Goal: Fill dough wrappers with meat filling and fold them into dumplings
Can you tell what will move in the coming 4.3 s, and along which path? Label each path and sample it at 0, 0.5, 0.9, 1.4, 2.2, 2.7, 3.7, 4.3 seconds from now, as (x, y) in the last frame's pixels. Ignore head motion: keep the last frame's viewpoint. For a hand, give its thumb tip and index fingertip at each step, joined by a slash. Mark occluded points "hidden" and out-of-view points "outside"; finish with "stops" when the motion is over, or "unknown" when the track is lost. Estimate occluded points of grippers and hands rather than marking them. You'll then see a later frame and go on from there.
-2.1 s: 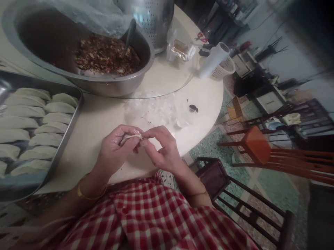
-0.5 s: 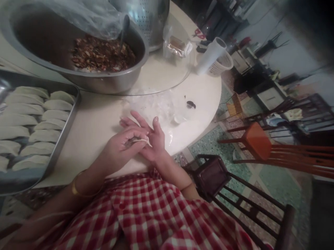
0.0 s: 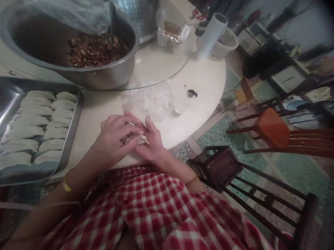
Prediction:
crescent-shaped dumpling: (139, 140) (139, 143) (146, 145) (148, 145) (148, 142) (151, 147) (151, 145) (150, 143)
left hand: (139, 135)/(142, 136) (134, 134)/(137, 130) (145, 141)/(150, 139) (151, 142)/(149, 145) (154, 143)/(156, 142) (156, 148)/(153, 149) (154, 141)/(151, 146) (152, 139)/(155, 139)
right hand: (144, 114)/(125, 114) (147, 118)/(130, 116) (152, 119)/(137, 120) (151, 118)/(141, 126) (151, 122)/(139, 120) (152, 121)/(138, 118) (154, 119)/(137, 116) (155, 120)/(139, 116)

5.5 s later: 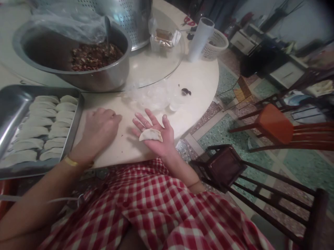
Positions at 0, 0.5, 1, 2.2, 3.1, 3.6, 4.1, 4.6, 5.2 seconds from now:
crescent-shaped dumpling: (151, 135) (134, 140) (131, 128) (98, 128) (102, 128) (105, 128) (109, 130) (111, 130) (109, 125)
left hand: (119, 120)/(119, 125) (119, 137)/(123, 134) (109, 134)/(108, 131) (81, 126)/(87, 130) (90, 134)/(93, 122) (96, 131)/(101, 121) (100, 128)/(110, 124) (102, 126)/(108, 128) (103, 125)/(109, 131)
right hand: (162, 115)/(145, 110) (149, 114)/(128, 110) (149, 105)/(130, 98) (111, 98)/(81, 95) (113, 103)/(91, 98) (115, 103)/(94, 99) (113, 104)/(91, 102) (113, 108)/(91, 103) (115, 108)/(92, 102)

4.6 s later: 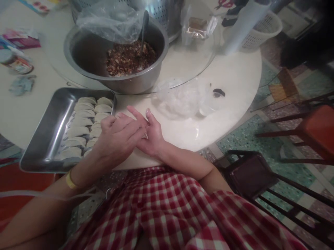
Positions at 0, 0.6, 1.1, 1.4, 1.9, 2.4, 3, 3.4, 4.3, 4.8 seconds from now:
left hand: (136, 132)/(141, 133) (138, 131)/(142, 136) (141, 135)/(143, 138) (132, 132)/(124, 136) (136, 131)/(136, 134) (131, 131)/(133, 134) (129, 133)/(129, 137) (129, 137)/(129, 141) (128, 133)/(129, 136) (130, 132)/(131, 134)
right hand: (144, 111)/(127, 108) (146, 111)/(126, 106) (148, 109)/(127, 105) (148, 108)/(126, 104) (149, 107)/(125, 105) (154, 106)/(131, 103) (157, 105)/(135, 100) (159, 104)/(136, 98) (157, 104)/(136, 101) (155, 105)/(135, 102)

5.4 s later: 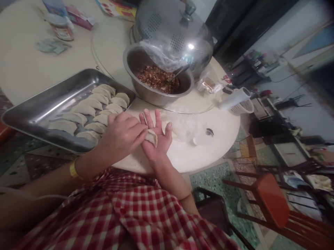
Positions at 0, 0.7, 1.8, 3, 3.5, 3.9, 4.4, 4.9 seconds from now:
crescent-shaped dumpling: (150, 138) (150, 136) (119, 138) (89, 84) stops
left hand: (146, 131)/(141, 135) (141, 134)/(135, 139) unknown
right hand: (171, 120)/(156, 111) (173, 121)/(159, 111) (136, 113)/(118, 106) (155, 112)/(143, 105) (158, 114)/(145, 107) (174, 140)/(165, 134) (175, 153)/(176, 145) (175, 153)/(178, 146)

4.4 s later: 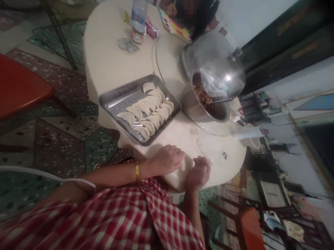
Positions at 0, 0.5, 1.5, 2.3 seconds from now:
left hand: (178, 157)/(178, 161) (175, 157)/(178, 160) (178, 153)/(178, 154) (166, 150)/(172, 145)
right hand: (204, 165)/(203, 159) (204, 165)/(205, 160) (224, 191)/(227, 184) (213, 178)/(211, 170)

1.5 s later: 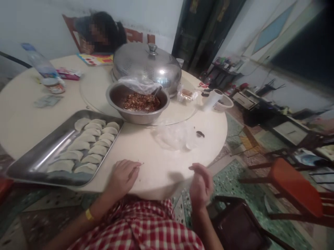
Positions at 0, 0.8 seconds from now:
left hand: (136, 167)/(140, 167) (130, 171)/(135, 162)
right hand: (198, 175)/(197, 167) (184, 168)/(179, 162)

